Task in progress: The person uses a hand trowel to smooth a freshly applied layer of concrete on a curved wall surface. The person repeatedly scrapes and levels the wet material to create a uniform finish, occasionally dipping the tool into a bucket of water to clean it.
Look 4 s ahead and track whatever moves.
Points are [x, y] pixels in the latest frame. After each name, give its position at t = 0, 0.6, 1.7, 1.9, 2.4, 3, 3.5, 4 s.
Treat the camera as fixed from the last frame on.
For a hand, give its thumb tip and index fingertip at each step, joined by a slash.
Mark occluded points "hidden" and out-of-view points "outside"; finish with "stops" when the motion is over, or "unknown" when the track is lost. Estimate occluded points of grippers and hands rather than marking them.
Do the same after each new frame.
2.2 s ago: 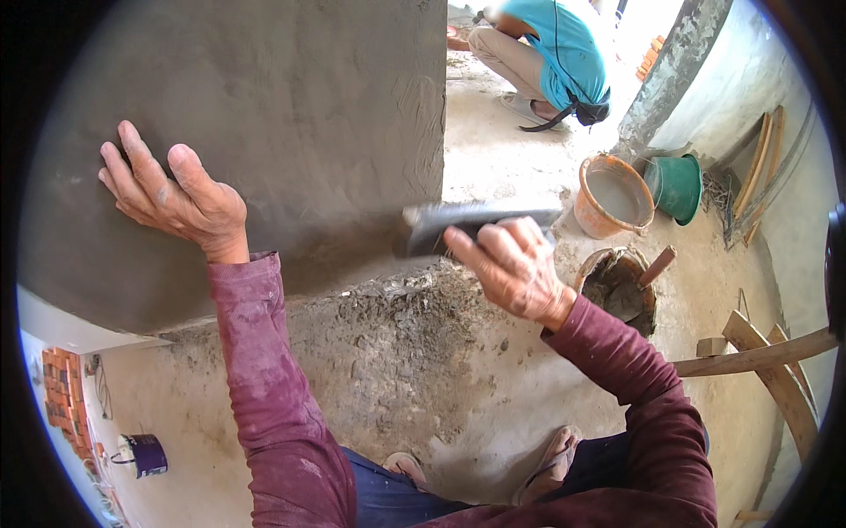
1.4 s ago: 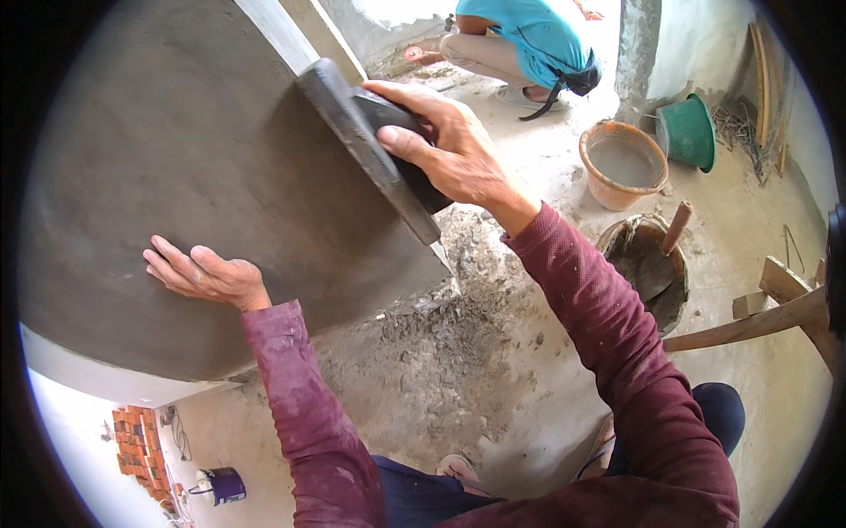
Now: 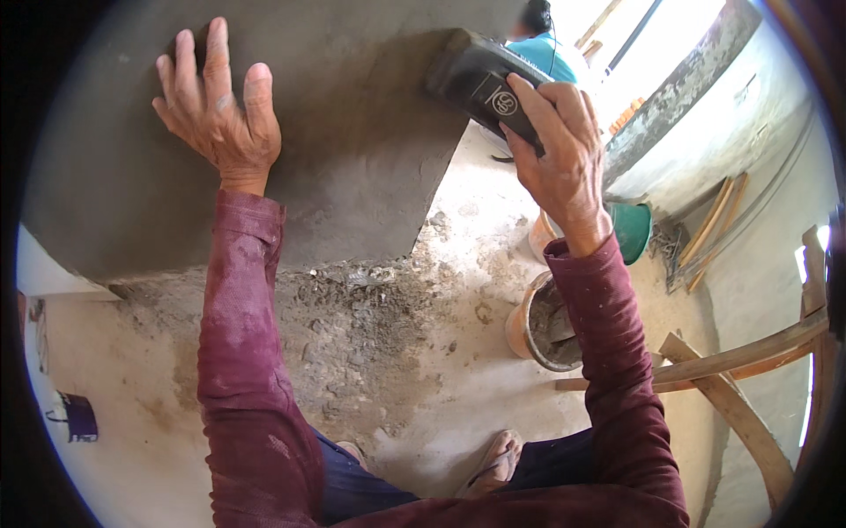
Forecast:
black rectangular hand trowel (float): [496, 95] [481, 116] [514, 151] [497, 125] [458, 250] [403, 268] [414, 201] [452, 150]
left hand: [267, 65]/[229, 21] [266, 66]/[229, 20] [249, 67]/[217, 25] [253, 72]/[218, 28] [241, 78]/[214, 35] [98, 113]/[127, 36] [156, 90]/[180, 60] [184, 101]/[164, 56]
right hand: [521, 136]/[519, 85] [499, 161]/[484, 113] [518, 156]/[526, 117] [514, 104]/[511, 76] [462, 260]/[479, 234] [390, 297]/[368, 275] [425, 227]/[391, 191] [458, 178]/[431, 144]

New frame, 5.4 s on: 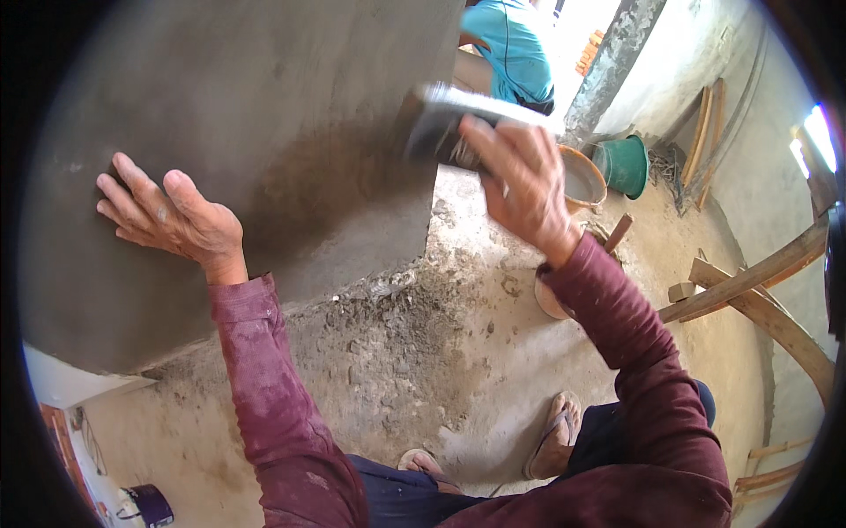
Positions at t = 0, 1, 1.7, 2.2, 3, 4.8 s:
black rectangular hand trowel (float): [473, 129] [446, 200] [469, 42] [458, 211] [474, 233] [454, 257]
left hand: [169, 174]/[125, 149] [176, 171]/[126, 149] [176, 163]/[127, 147] [168, 169]/[120, 154] [169, 174]/[127, 149] [175, 149]/[141, 143]
right hand: [494, 165]/[465, 121] [472, 220]/[438, 198] [503, 61]/[476, 5] [469, 238]/[465, 192] [480, 254]/[482, 216] [459, 282]/[434, 271]

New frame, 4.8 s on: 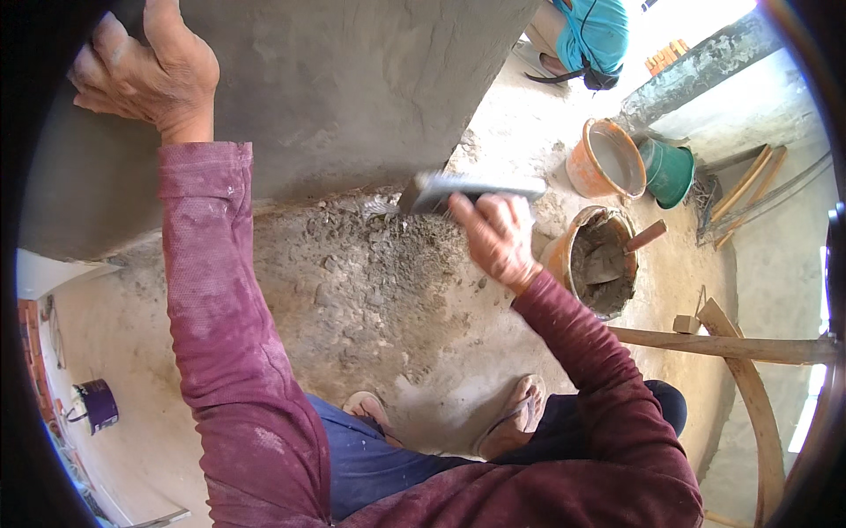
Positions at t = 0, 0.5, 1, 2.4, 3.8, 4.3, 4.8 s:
black rectangular hand trowel (float): [473, 194] [426, 229] [375, 261] [490, 100] [654, 267] [630, 182] [621, 177]
right hand: [470, 224]/[446, 202] [422, 253]/[395, 237] [383, 282]/[358, 259] [521, 57]/[492, 62] [664, 246]/[652, 218] [626, 159]/[631, 164] [621, 163]/[628, 164]

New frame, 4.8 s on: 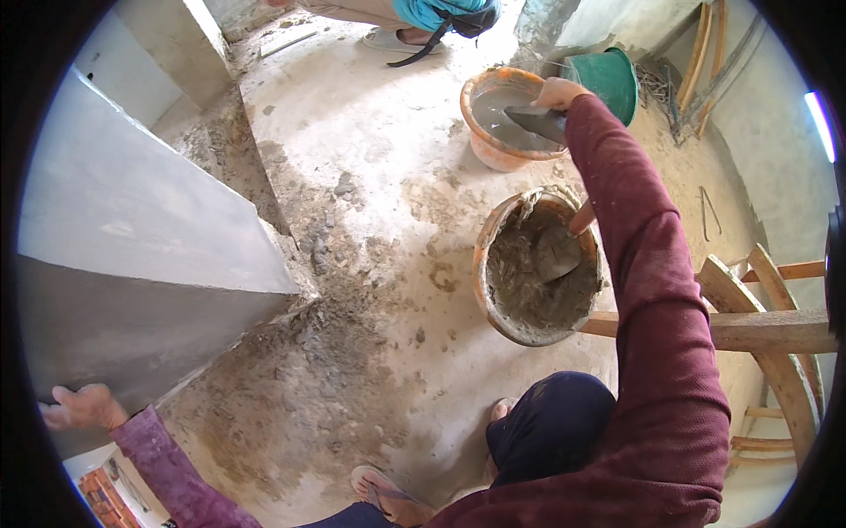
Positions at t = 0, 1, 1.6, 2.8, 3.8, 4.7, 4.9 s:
black rectangular hand trowel (float): [539, 124] [536, 274] [511, 276] [353, 321] [333, 277] [300, 265] [307, 305]
right hand: [531, 109]/[541, 104] [562, 287]/[543, 264] [546, 288]/[523, 267] [386, 335]/[338, 329] [354, 293]/[308, 292] [330, 285]/[276, 281] [328, 316]/[280, 321]

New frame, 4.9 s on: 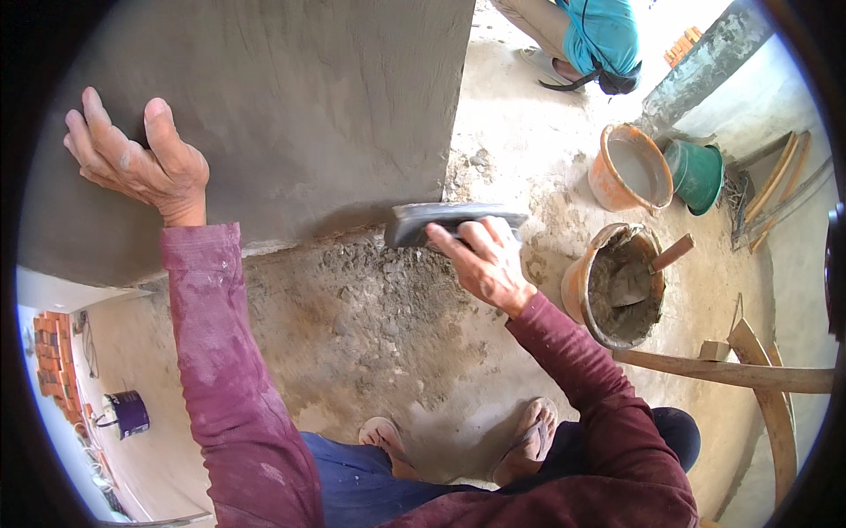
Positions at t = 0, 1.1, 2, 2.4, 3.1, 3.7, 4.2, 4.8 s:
black rectangular hand trowel (float): [455, 223] [451, 213] [448, 229] [437, 225] [477, 207] [444, 227] [419, 264] [608, 288]
left hand: [162, 95]/[115, 75] [159, 101]/[127, 80] [152, 100]/[148, 89] [152, 98]/[140, 83] [156, 95]/[142, 80] [152, 97]/[127, 82] [146, 104]/[125, 93] unknown
right hand: [460, 245]/[428, 223] [448, 235]/[416, 219] [446, 252]/[419, 230] [430, 250]/[399, 225] [477, 236]/[452, 208] [440, 250]/[409, 233] [409, 290]/[387, 278] [617, 300]/[620, 231]

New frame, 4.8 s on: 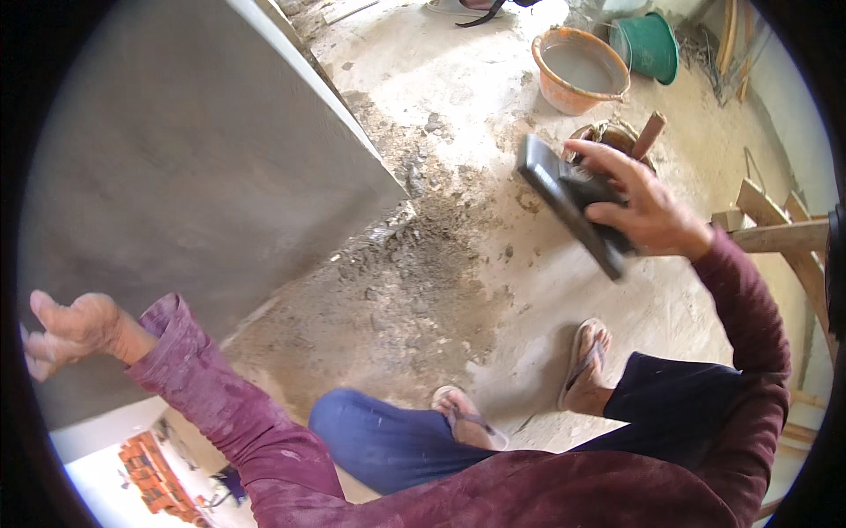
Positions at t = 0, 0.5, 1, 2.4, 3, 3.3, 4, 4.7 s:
black rectangular hand trowel (float): [576, 205] [397, 183] [386, 180] [362, 130] [609, 87] [564, 86] [502, 138] [392, 174]
right hand: [591, 213]/[565, 148] [398, 225]/[367, 191] [395, 222]/[358, 190] [373, 188]/[317, 157] [597, 59]/[595, 57] [586, 68]/[587, 69] [518, 140]/[507, 102] [415, 181]/[393, 144]

